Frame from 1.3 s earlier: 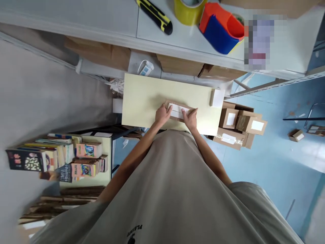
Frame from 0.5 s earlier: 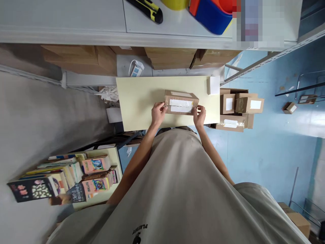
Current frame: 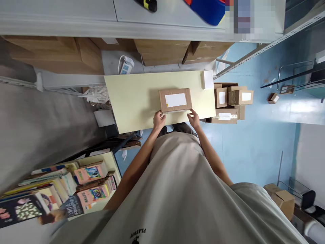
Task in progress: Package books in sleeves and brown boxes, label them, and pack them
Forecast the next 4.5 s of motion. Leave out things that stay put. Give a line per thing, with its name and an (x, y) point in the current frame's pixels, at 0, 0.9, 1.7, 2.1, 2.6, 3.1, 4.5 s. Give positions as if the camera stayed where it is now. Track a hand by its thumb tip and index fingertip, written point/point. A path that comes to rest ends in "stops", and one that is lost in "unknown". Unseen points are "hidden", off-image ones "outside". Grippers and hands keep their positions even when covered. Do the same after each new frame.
white label with yellow corner mark: (208, 79) (208, 79) (208, 79) (208, 79) (208, 78) (209, 92) (213, 95)
left hand: (164, 115)/(165, 111) (178, 98)/(177, 94) (194, 96)/(193, 92) (197, 95)/(195, 93) (197, 96)/(196, 94) (202, 93)/(203, 87) (207, 95)/(200, 99)
right hand: (187, 112)/(187, 108) (203, 87)/(201, 80) (207, 83)/(205, 85) (199, 84)/(200, 70) (207, 77)/(204, 75) (210, 98)/(207, 101) (221, 85)/(218, 91)

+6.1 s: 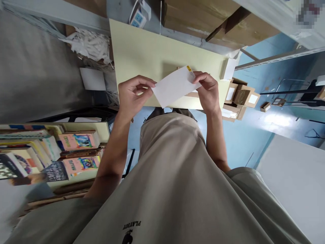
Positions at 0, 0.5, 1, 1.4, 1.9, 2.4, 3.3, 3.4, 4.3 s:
white label with yellow corner mark: (176, 86) (174, 86) (170, 84) (168, 81) (146, 78) (148, 84) (153, 90) (151, 91) (179, 79)
left hand: (156, 88)/(151, 88) (152, 93)/(152, 89) (148, 92)/(147, 85) (146, 89)/(145, 82) (150, 86)/(146, 71) (151, 89)/(152, 71) (142, 88)/(140, 88) (129, 82)/(128, 83) (128, 38)/(123, 35)
right hand: (192, 82)/(192, 85) (188, 78)/(186, 77) (183, 76)/(183, 74) (181, 73)/(181, 71) (148, 79)/(153, 82) (146, 80)/(153, 87) (155, 89)/(162, 95) (157, 90)/(164, 96) (187, 80)/(184, 88)

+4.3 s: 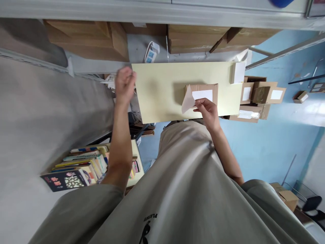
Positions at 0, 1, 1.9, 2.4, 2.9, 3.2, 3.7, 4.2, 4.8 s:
white label with yellow corner mark: (188, 100) (204, 96) (205, 101) (199, 95) stops
left hand: (146, 79)/(143, 75) (201, 89)/(195, 96) (202, 97)/(193, 103) (197, 89)/(189, 96) (191, 91)/(188, 95) (192, 90)/(188, 95) (188, 93)/(187, 95) stops
right hand: (195, 101)/(194, 105) (219, 93)/(216, 97) (213, 99)/(214, 104) (207, 93)/(207, 97) (206, 94)/(205, 97) (206, 95)/(205, 97) (207, 98)/(205, 98) (200, 98)/(199, 97) (194, 93)/(193, 94)

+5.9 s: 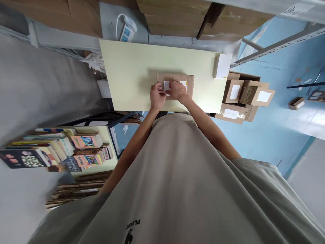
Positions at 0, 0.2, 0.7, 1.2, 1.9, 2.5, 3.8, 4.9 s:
small brown cardboard box: (175, 87) (175, 87) (175, 87) (175, 87) (176, 85) (184, 100) (239, 93) (241, 92)
white label with yellow corner mark: (175, 87) (175, 87) (175, 87) (175, 87) (177, 83) hidden (237, 93) (243, 92)
left hand: (167, 92)/(163, 84) (165, 94)/(163, 85) (164, 94)/(160, 87) (164, 96)/(161, 87) (161, 100)/(161, 95) (170, 93)/(169, 94) (230, 103)/(232, 100) (154, 129)/(154, 128)
right hand: (168, 92)/(169, 87) (168, 95)/(169, 86) (164, 82)/(169, 85) (167, 80)/(169, 87) (188, 100)/(189, 97) (197, 105)/(196, 104) (228, 102)/(231, 100) (178, 108)/(176, 100)

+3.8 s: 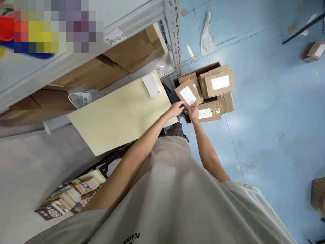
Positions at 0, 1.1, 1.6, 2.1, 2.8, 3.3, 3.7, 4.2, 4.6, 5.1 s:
black crossword puzzle book: (48, 212) (48, 212) (48, 212) (48, 212) (48, 212) (57, 211) (66, 212) (60, 204) (65, 171) (70, 149)
left hand: (184, 109)/(186, 104) (93, 175)/(99, 171) (82, 218)/(86, 213) (68, 233)/(78, 225) (75, 213)/(84, 208) unknown
right hand: (187, 107)/(193, 101) (106, 149)/(110, 139) (68, 205)/(77, 195) (60, 224)/(73, 212) (56, 216)/(63, 208) (66, 207)/(62, 201) (68, 208)/(79, 194) (66, 202)/(82, 186) (71, 172)/(88, 157) (79, 149)/(88, 137)

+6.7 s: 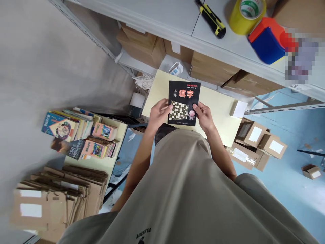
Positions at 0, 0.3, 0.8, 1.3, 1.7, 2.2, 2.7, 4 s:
black crossword puzzle book: (183, 103) (181, 105) (180, 101) (184, 102) (183, 103) (179, 99) (178, 103) (170, 111)
left hand: (174, 106)/(173, 101) (173, 109)/(175, 109) (178, 106)/(179, 107) (171, 108)/(172, 104) (175, 108)/(174, 108) (182, 113)/(177, 103) (168, 109)/(164, 103) (162, 108)/(159, 116)
right hand: (192, 104)/(188, 105) (192, 105)/(186, 105) (184, 105)/(187, 94) (191, 101)/(189, 101) (190, 103)/(190, 97) (184, 102)/(183, 107) (190, 107)/(185, 107) (183, 110)/(187, 115)

